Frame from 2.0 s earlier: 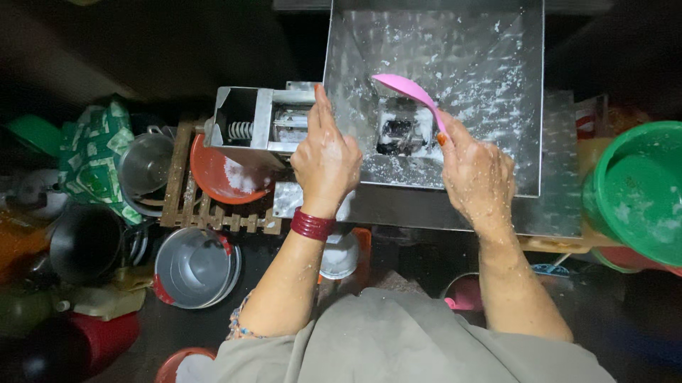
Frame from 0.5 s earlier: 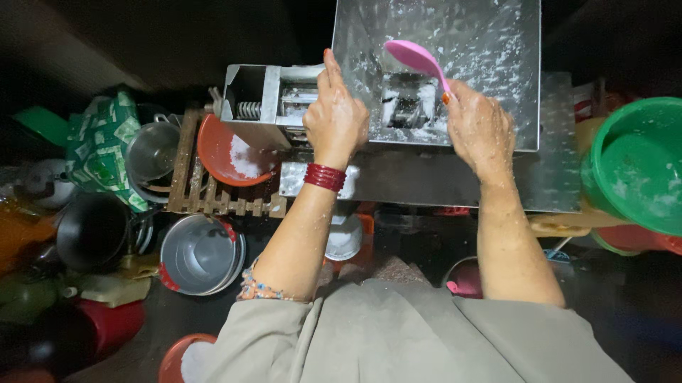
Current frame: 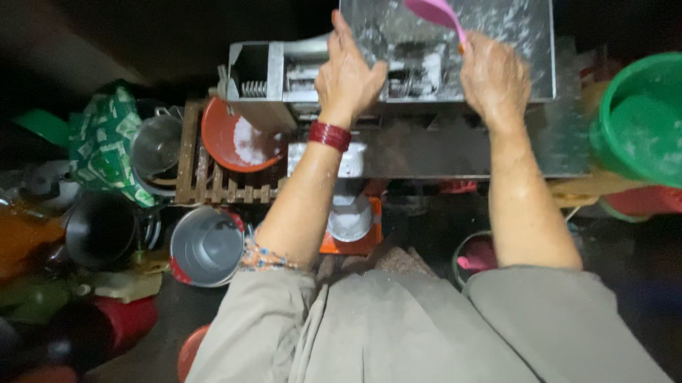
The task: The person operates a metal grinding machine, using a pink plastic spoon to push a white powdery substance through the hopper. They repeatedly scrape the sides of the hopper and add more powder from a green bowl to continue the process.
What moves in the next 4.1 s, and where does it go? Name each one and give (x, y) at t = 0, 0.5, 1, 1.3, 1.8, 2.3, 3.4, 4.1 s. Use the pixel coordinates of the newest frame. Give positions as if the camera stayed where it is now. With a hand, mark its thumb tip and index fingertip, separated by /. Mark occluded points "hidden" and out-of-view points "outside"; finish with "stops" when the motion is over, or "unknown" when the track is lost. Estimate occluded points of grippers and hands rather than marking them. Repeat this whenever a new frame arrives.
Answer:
pink plastic spoon: (439, 14) (441, 11) (442, 8) (431, 26) (419, 26) (413, 28) (434, 52) (440, 52)
left hand: (377, 64)/(329, 11) (383, 58)/(349, 36) (376, 67)/(336, 15) (374, 72)/(331, 15) (368, 64)/(326, 21) (364, 66)/(327, 22) (357, 69)/(324, 23) (370, 68)/(350, 52)
right hand: (465, 43)/(465, 39) (480, 44)/(488, 43) (470, 40)/(470, 36) (461, 52)/(457, 58) (453, 58)/(447, 45) (451, 65)/(444, 42) (461, 68)/(467, 70) (470, 68)/(467, 50)

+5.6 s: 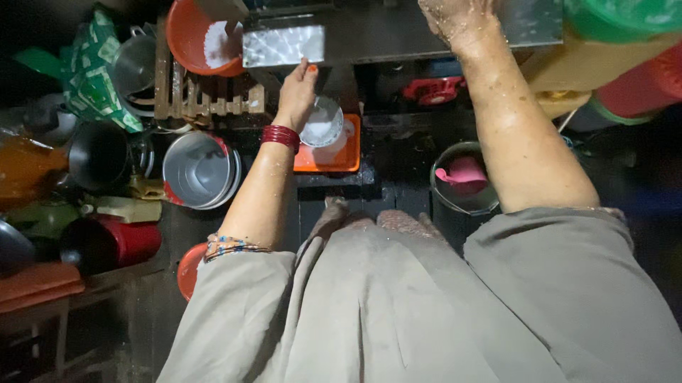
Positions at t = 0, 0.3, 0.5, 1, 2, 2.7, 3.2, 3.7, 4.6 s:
left hand: (316, 62)/(308, 51) (314, 76)/(304, 62) (312, 58)/(299, 42) outside outside outside outside outside outside

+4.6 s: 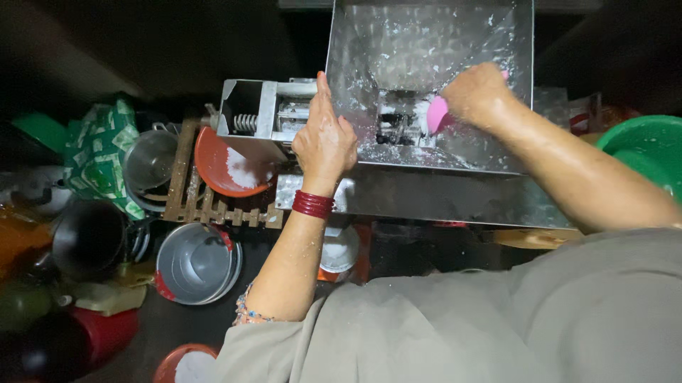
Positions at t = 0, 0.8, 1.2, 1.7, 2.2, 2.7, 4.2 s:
pink plastic spoon: (438, 112) (418, 100) (430, 114) (440, 68) (424, 107) (416, 97) (411, 100)
right hand: (461, 100)/(470, 100) (452, 101)/(460, 110) (470, 119)/(474, 120) (473, 84)/(481, 91) (467, 134)/(449, 116) (448, 122)/(438, 103) (439, 131)/(433, 110)

